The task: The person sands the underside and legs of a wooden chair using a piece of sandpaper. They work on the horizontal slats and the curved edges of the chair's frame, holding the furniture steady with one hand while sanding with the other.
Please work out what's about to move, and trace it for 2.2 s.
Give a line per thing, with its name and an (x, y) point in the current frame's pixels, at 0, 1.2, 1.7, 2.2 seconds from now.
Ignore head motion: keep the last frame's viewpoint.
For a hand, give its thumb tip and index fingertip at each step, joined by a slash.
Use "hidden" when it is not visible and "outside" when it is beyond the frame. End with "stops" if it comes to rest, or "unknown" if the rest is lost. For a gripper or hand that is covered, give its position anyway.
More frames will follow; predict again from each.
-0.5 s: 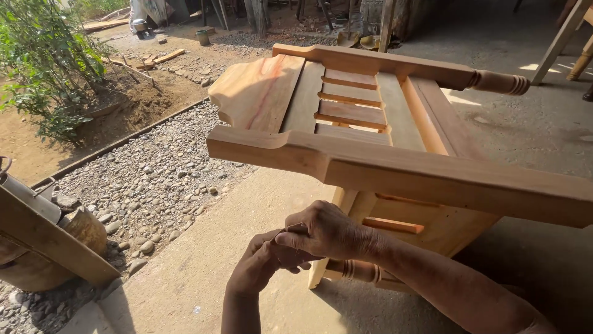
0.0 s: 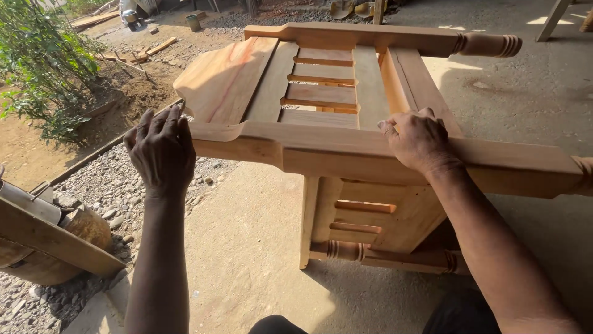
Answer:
small piece of sandpaper: (180, 110) hidden hidden (218, 133)
right hand: (377, 121)/(391, 114) (368, 128)/(380, 144) (361, 135)/(376, 154) (370, 130)/(390, 147)

